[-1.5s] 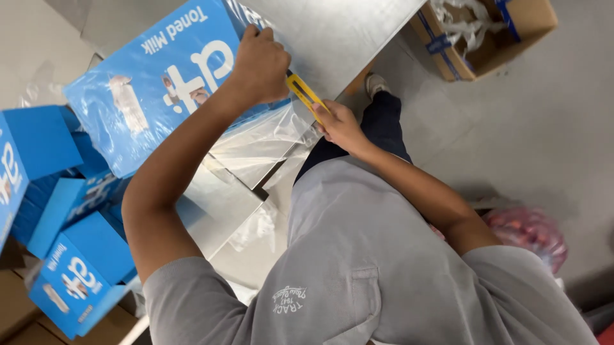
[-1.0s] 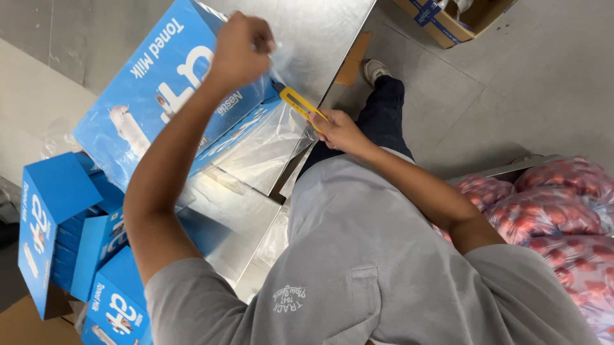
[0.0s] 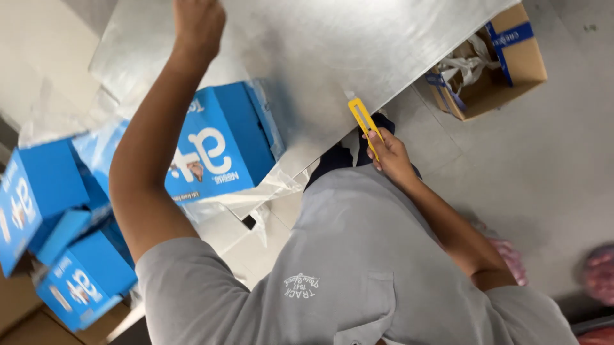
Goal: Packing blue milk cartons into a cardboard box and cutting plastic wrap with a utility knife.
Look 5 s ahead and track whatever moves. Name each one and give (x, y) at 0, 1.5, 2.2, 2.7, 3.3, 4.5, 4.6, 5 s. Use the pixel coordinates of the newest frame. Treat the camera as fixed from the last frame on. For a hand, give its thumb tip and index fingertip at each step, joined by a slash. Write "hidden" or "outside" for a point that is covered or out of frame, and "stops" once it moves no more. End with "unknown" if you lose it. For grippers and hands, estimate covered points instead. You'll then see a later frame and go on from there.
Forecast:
yellow utility knife: (365, 123) (422, 89) (405, 48) (400, 60) (363, 74) (334, 100) (333, 95) (333, 71)
blue cardboard milk case with brown interior: (187, 146) hidden (223, 44) (229, 45) (193, 80) (200, 77) stops
right hand: (372, 131)/(362, 140) (430, 94)/(407, 97) (412, 52)/(391, 63) (405, 70)/(392, 71) (370, 89)/(373, 79) (334, 123)/(346, 107) (335, 119)/(347, 104) (335, 88)/(347, 88)

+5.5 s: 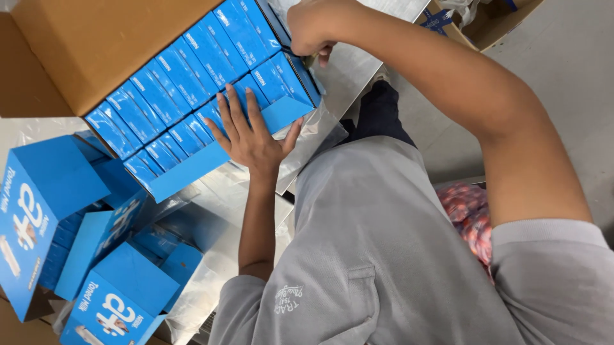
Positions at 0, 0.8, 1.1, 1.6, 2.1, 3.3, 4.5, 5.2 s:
yellow utility knife: (310, 59) (325, 48) (332, 51) (346, 58) outside (249, 217) (190, 243) (190, 243)
blue cardboard milk case with brown interior: (200, 103) (201, 109) (202, 113) (202, 112) (212, 116) (247, 51) (218, 74) (200, 58)
blue milk carton: (143, 168) (143, 168) (143, 168) (143, 168) (143, 168) (143, 168) (151, 161) (274, 100)
blue milk carton: (166, 152) (166, 152) (166, 152) (166, 152) (166, 152) (166, 152) (164, 149) (244, 70)
blue milk carton: (190, 136) (190, 136) (190, 136) (190, 136) (190, 136) (190, 136) (169, 140) (208, 42)
blue milk carton: (213, 117) (213, 117) (213, 117) (213, 117) (213, 117) (213, 117) (225, 91) outside
blue milk carton: (246, 96) (246, 96) (246, 96) (246, 96) (246, 96) (246, 96) (257, 60) outside
blue milk carton: (276, 79) (276, 79) (276, 79) (276, 79) (276, 79) (276, 79) (284, 29) outside
blue milk carton: (113, 131) (113, 131) (113, 131) (113, 131) (113, 131) hidden (95, 129) (237, 135)
left hand: (299, 114)/(247, 90) (299, 122)/(246, 98) (297, 123)/(246, 102) (314, 145)/(284, 146) (352, 172)/(321, 173) (341, 176)/(338, 167) (245, 164)/(232, 155) (342, 17)/(346, 52)
right hand: (309, 44)/(317, 57) (323, 44)/(335, 43) (299, 62)/(309, 67) (356, 53)/(347, 49) outside (249, 217)/(256, 214) (285, 49)/(291, 13) outside

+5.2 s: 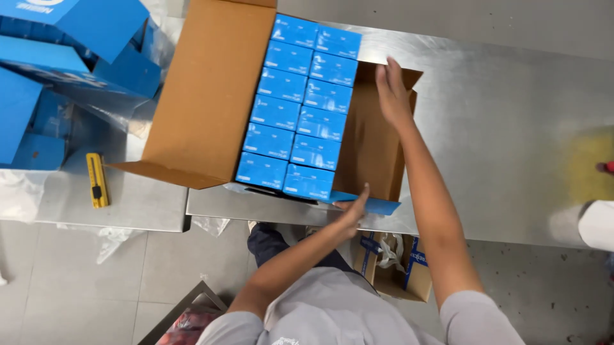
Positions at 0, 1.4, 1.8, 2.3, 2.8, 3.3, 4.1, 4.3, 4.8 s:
blue cardboard milk case with brown interior: (288, 115) (289, 138) (272, 107) (272, 125) (262, 132) (271, 124) (275, 136) (271, 128) (254, 142)
blue milk carton: (308, 182) (340, 197) (293, 184) (292, 190) (277, 196) stops
blue milk carton: (316, 152) (336, 168) (299, 154) (297, 163) (296, 172) stops
blue milk carton: (321, 124) (333, 141) (306, 126) (305, 135) (301, 146) stops
blue milk carton: (327, 96) (329, 113) (312, 98) (310, 108) (307, 119) stops
blue milk carton: (333, 69) (325, 87) (318, 71) (317, 82) (311, 92) stops
blue milk carton: (339, 42) (320, 61) (322, 43) (318, 50) (315, 57) (311, 64) stops
blue milk carton: (261, 171) (296, 201) (246, 173) (246, 179) (245, 196) stops
left hand: (364, 188)/(338, 201) (179, 178)/(182, 178) (145, 118)/(148, 119) (110, 136)/(121, 132) (270, 242)/(272, 238) (324, 230)/(322, 204) (336, 228)/(331, 206) (341, 225)/(335, 203) (338, 235)/(334, 213)
right hand: (383, 71)/(390, 61) (420, 175)/(411, 168) (388, 195)/(385, 183) (382, 200)/(392, 194) (319, 251)/(324, 242) (352, 197)/(380, 174) (349, 109)/(367, 84) (346, 106)/(362, 80) (271, 219)/(269, 177)

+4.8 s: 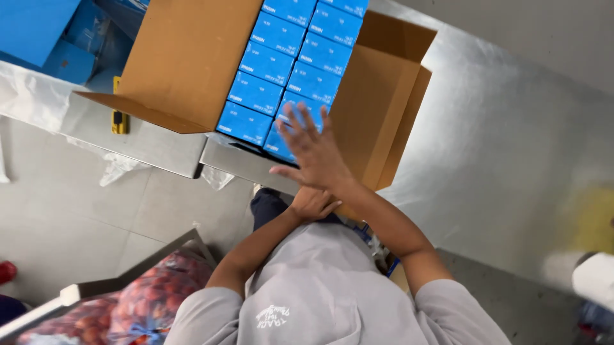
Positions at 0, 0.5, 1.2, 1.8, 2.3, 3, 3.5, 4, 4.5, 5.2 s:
blue cardboard milk case with brown interior: (278, 77) (304, 93) stops
blue milk carton: (285, 144) (360, 169) (457, 175) (462, 104) (475, 108) stops
blue milk carton: (305, 108) (305, 108) (305, 108) (305, 108) (305, 108) (429, 198) (503, 178) (499, 110) (503, 105) (503, 123)
blue milk carton: (314, 82) (314, 82) (314, 82) (314, 82) (314, 82) (314, 82) (314, 82) (314, 82) (314, 82) (321, 137)
left hand: (339, 203)/(341, 180) (300, 204)/(304, 195) (328, 207)/(332, 199) (339, 205)/(332, 181) (328, 213)/(331, 186) (318, 214)/(325, 189) (316, 218)/(322, 193) (318, 221)/(324, 196) stops
right hand: (279, 163)/(286, 117) (369, 190)/(397, 165) (478, 173)/(507, 176) (439, 124)/(480, 109) (298, 137)/(318, 90) (452, 216)/(470, 198) (492, 182)/(498, 182) (498, 117)/(501, 107) (447, 117)/(510, 111) (314, 153)/(329, 114)

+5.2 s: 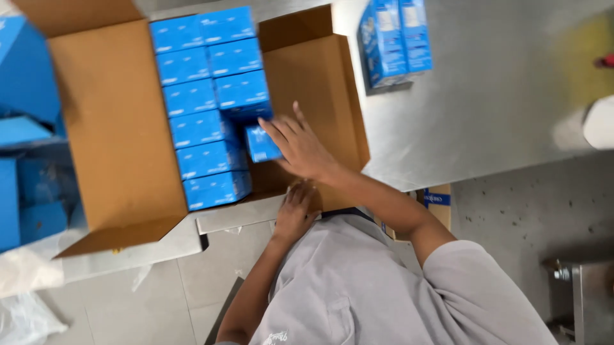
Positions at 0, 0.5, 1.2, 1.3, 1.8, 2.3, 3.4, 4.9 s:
blue milk carton: (265, 143) (437, 130) (453, 45) (446, 38) (443, 47) stops
blue milk carton: (241, 90) (241, 90) (241, 90) (241, 90) (241, 90) (261, 102) (473, 64) (460, 49)
blue milk carton: (235, 58) (235, 58) (235, 58) (235, 58) (235, 58) (235, 58) (235, 58) (371, 129)
left hand: (319, 214)/(313, 189) (312, 212)/(306, 187) (313, 218)/(308, 195) (314, 219)/(308, 196) (321, 217)/(317, 194) (318, 215)/(314, 191) (312, 217)/(307, 200) (315, 218)/(310, 200)
right hand: (274, 158)/(263, 119) (459, 135)/(488, 119) (453, 53)/(452, 48) (447, 45)/(444, 39) (398, 55)/(418, 33) (265, 119)/(254, 86) (467, 79)/(468, 73) (383, 148)/(395, 125)

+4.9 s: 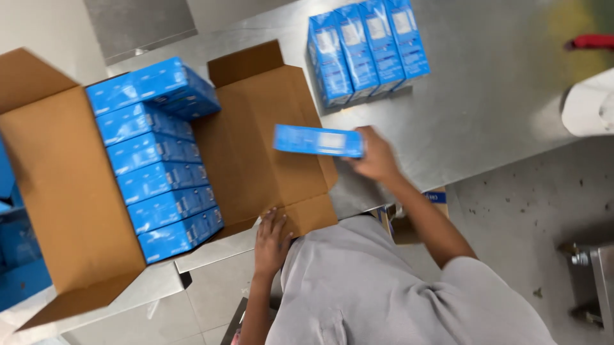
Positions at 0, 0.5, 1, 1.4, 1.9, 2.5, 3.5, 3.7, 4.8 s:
blue milk carton: (319, 142) (456, 112) (429, 36) (426, 32) (422, 41) stops
blue milk carton: (162, 80) (162, 80) (162, 80) (162, 80) (146, 82) (378, 149) (442, 46) (440, 34) (440, 34)
blue milk carton: (168, 241) (168, 241) (168, 241) (168, 241) (168, 241) (168, 241) (168, 241) (168, 241) (225, 232)
left hand: (290, 234)/(283, 216) (286, 235)/(279, 218) (287, 235)/(280, 220) (288, 235)/(281, 219) (286, 228)/(281, 215) (287, 228)/(282, 221) (286, 236)/(278, 235) (295, 232)/(287, 227) (294, 242)/(290, 231)
right hand: (345, 155)/(353, 130) (442, 122)/(450, 122) (435, 47)/(430, 44) (430, 39)/(439, 35) (174, 92)/(130, 54) (411, 156)/(411, 132) (436, 62)/(435, 56) (393, 73)/(413, 50) (256, 225)/(244, 200)

